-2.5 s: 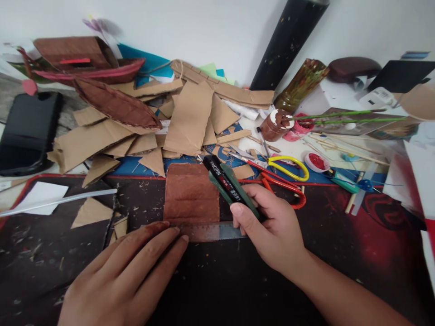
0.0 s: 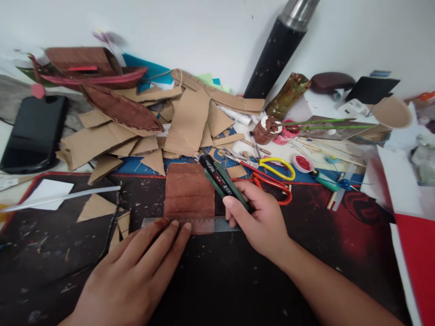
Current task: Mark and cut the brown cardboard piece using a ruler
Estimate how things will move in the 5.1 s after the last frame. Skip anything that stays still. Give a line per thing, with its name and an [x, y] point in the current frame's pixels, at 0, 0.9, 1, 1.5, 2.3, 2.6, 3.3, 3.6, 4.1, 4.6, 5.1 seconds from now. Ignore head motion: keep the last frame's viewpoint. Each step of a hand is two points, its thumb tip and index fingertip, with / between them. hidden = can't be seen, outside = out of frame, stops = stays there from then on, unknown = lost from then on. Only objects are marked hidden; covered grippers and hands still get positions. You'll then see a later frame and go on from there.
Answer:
green and black utility knife: [224, 184] [220, 226] [221, 223] [219, 221] [214, 219] [213, 218] [212, 217] [210, 218] [207, 220] [209, 219] [213, 221]
left hand: [159, 259]/[188, 233] [165, 249]/[191, 226] [164, 249]/[191, 227] [161, 252]/[190, 227] [168, 254]/[194, 230] stops
right hand: [222, 196]/[221, 197] [224, 238]/[214, 228] [224, 234]/[215, 224] [224, 232]/[212, 222] [217, 231]/[207, 218] [218, 230]/[206, 219] [219, 230]/[214, 212] [225, 228]/[213, 212] [230, 226]/[212, 213] [227, 226]/[215, 215] [225, 231]/[216, 215]

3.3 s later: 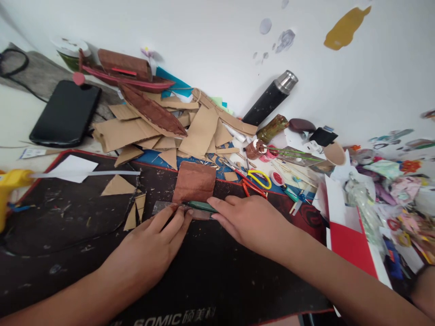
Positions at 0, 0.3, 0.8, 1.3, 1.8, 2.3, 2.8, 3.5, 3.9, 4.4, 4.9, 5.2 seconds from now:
right hand: [214, 216]/[210, 205] [219, 215]/[209, 204] [223, 214]/[210, 204] [221, 213]/[212, 206] [220, 216]/[212, 206] [215, 214]/[209, 204] [214, 213]/[210, 204] [218, 212]/[209, 204] [220, 211]/[214, 206] stops

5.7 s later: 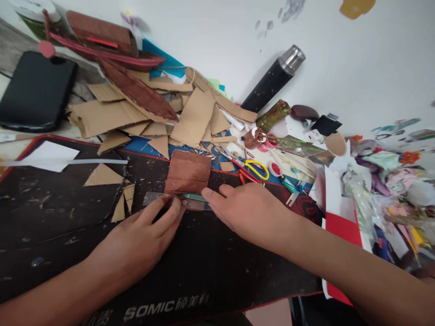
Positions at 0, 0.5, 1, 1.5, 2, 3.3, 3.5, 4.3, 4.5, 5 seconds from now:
green and black utility knife: [203, 198] [208, 199] [209, 199] [207, 198] [208, 200] [223, 201] [222, 199] [219, 199] stops
right hand: [221, 202]/[205, 191] [224, 205]/[212, 194] [224, 205]/[210, 194] [222, 205]/[210, 195] [229, 206]/[213, 197] [231, 206]/[224, 199] [229, 206]/[223, 199] [227, 204]/[223, 201] [230, 203]/[222, 200] [228, 204]/[220, 196]

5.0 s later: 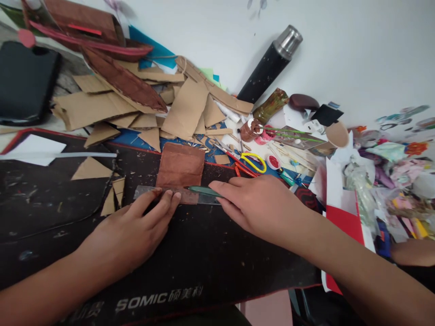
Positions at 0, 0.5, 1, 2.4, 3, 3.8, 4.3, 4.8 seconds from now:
green and black utility knife: [211, 192] [198, 191] [196, 190] [194, 190] [191, 190] [200, 192] [210, 192] [207, 193]
right hand: [222, 197]/[214, 189] [204, 196]/[199, 189] [202, 195]/[198, 188] [206, 197]/[196, 187] [209, 193]/[198, 186] [219, 196]/[206, 189] [222, 197]/[213, 189] [215, 198]/[209, 191]

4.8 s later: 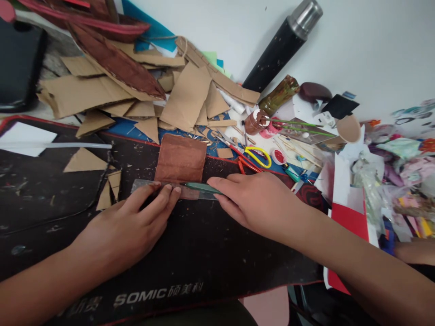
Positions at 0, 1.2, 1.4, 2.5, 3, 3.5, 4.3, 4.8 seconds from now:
green and black utility knife: [209, 188] [213, 187] [213, 188] [213, 189] [215, 188] [202, 185] [197, 186] [196, 186]
left hand: [154, 217]/[182, 199] [154, 215]/[175, 201] [154, 215]/[175, 202] [150, 219]/[175, 206] [154, 217]/[176, 204] [156, 216]/[179, 200] stops
right hand: [217, 194]/[211, 186] [228, 193]/[217, 186] [225, 194]/[217, 186] [228, 193]/[221, 190] [226, 194]/[220, 190] [211, 190]/[207, 184] [204, 191]/[201, 186] [204, 191]/[199, 185]

